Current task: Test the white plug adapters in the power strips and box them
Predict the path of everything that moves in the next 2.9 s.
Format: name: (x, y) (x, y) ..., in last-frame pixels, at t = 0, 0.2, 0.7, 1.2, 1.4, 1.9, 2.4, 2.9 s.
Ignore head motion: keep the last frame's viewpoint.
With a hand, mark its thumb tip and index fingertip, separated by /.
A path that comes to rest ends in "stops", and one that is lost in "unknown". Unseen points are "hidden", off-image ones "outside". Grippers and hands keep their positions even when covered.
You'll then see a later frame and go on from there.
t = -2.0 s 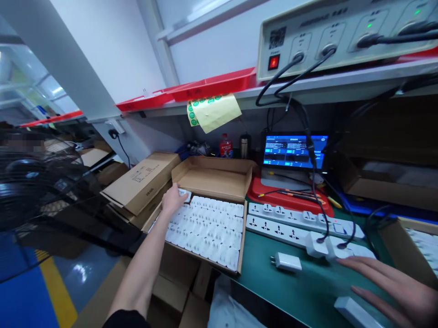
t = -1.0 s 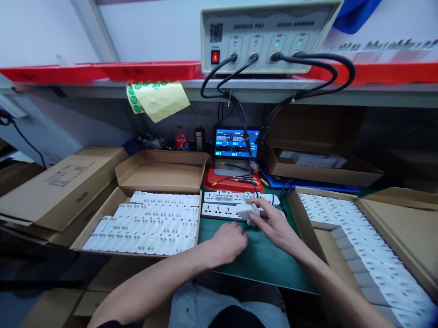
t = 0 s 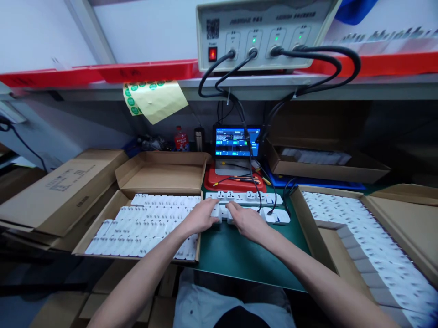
thin black test cable: (259, 196) (259, 196) (259, 196) (259, 197) (258, 196) (219, 191) (222, 191) (224, 191)
thin black test cable: (275, 200) (275, 200) (274, 201) (280, 200) (276, 196) (242, 192) stops
left hand: (218, 220)/(222, 203) (219, 220)/(223, 205) (241, 222)/(242, 206) (256, 214)/(257, 215) (255, 211)/(256, 212) (219, 206)/(219, 213) (220, 209)/(221, 213) (219, 211)/(221, 215)
right hand: (238, 225)/(228, 215) (240, 225)/(233, 214) (271, 216)/(271, 216) (270, 209)/(270, 212) (266, 208)/(263, 211) (234, 211)/(234, 214) stops

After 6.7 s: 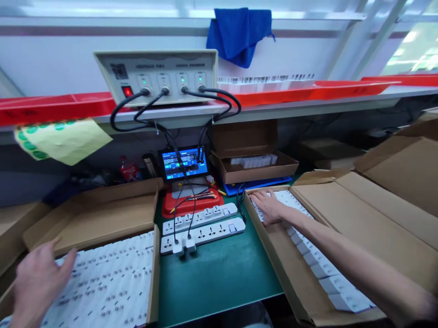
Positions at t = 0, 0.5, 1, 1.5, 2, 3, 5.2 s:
bunch of white plug adapters: (262, 204) (236, 262) (222, 283) (210, 284) (210, 285) (202, 287) (209, 300)
bunch of white plug adapters: hidden (267, 209) (267, 209) (266, 208) (270, 212) (243, 275) (234, 288)
right hand: (265, 224)/(249, 200) (239, 276)/(244, 236) outside/(236, 273) (267, 223)/(256, 198) (279, 227)/(260, 198) (239, 303)/(249, 255) outside/(237, 249)

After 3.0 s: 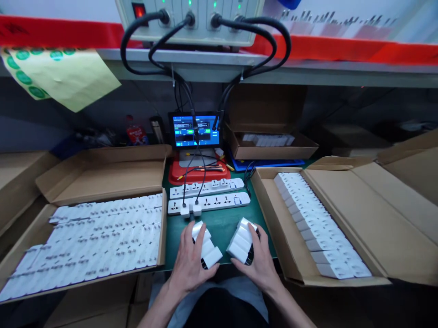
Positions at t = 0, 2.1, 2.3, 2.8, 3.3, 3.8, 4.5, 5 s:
bunch of white plug adapters: (207, 244) (214, 255) (212, 246) (214, 242) (210, 238) stops
bunch of white plug adapters: (242, 240) (238, 248) (240, 239) (241, 232) stops
white plug adapter: hidden hidden hidden hidden (238, 199) (241, 198) (230, 200) (227, 202)
white plug adapter: hidden hidden hidden hidden hidden hidden (206, 220) (218, 206)
left hand: (211, 262)/(205, 225) (231, 296)/(201, 233) (223, 275)/(203, 228) (214, 263)/(226, 237) (226, 269)/(231, 263) (232, 270)/(233, 266) (212, 232)/(204, 211) (225, 211)/(223, 201)
right hand: (234, 260)/(249, 225) (250, 286)/(242, 218) (236, 266)/(246, 216) (243, 266)/(226, 259) (242, 201)/(237, 194) (240, 202)/(236, 197) (236, 209)/(226, 200) (232, 211)/(221, 200)

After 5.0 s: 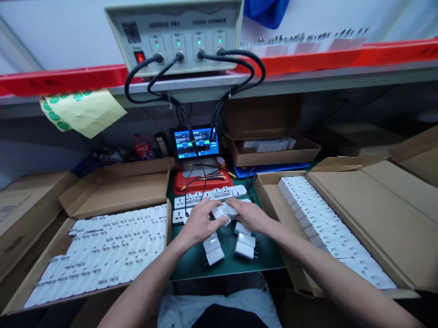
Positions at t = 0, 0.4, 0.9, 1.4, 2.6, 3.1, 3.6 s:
thin black test cable: (185, 200) (185, 200) (185, 200) (185, 200) (186, 196) (212, 191) (217, 189)
thin black test cable: (204, 190) (204, 190) (204, 190) (204, 190) (221, 188) (235, 192) (234, 191)
left hand: (226, 219)/(224, 209) (218, 204)/(214, 199) (218, 221)/(221, 207) (224, 218)/(223, 205) (188, 213)/(191, 216) (221, 205)/(222, 212) (223, 205)/(223, 211)
right hand: (236, 219)/(224, 208) (235, 218)/(226, 205) (233, 220)/(225, 205) (234, 220)/(226, 206) (219, 201)/(224, 206) (234, 206)/(238, 211) (235, 208)/(239, 212)

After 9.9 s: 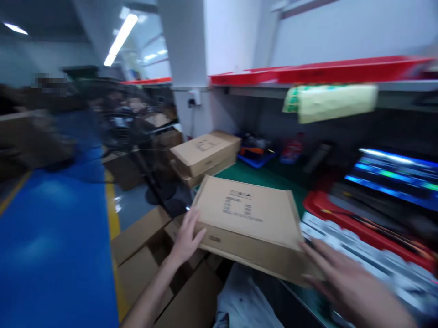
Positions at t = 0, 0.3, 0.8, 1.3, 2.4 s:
cardboard box of white adapters: (245, 219) (235, 216) (234, 213) (247, 209) (227, 176)
left hand: (204, 232)/(202, 213) (190, 240)/(193, 213) (191, 235)/(191, 208) (198, 224)/(195, 201) (195, 165)/(188, 161)
right hand: (303, 285)/(296, 250) (298, 287)/(284, 243) (292, 274)/(279, 237) (307, 262)/(290, 227) (258, 188)/(263, 167)

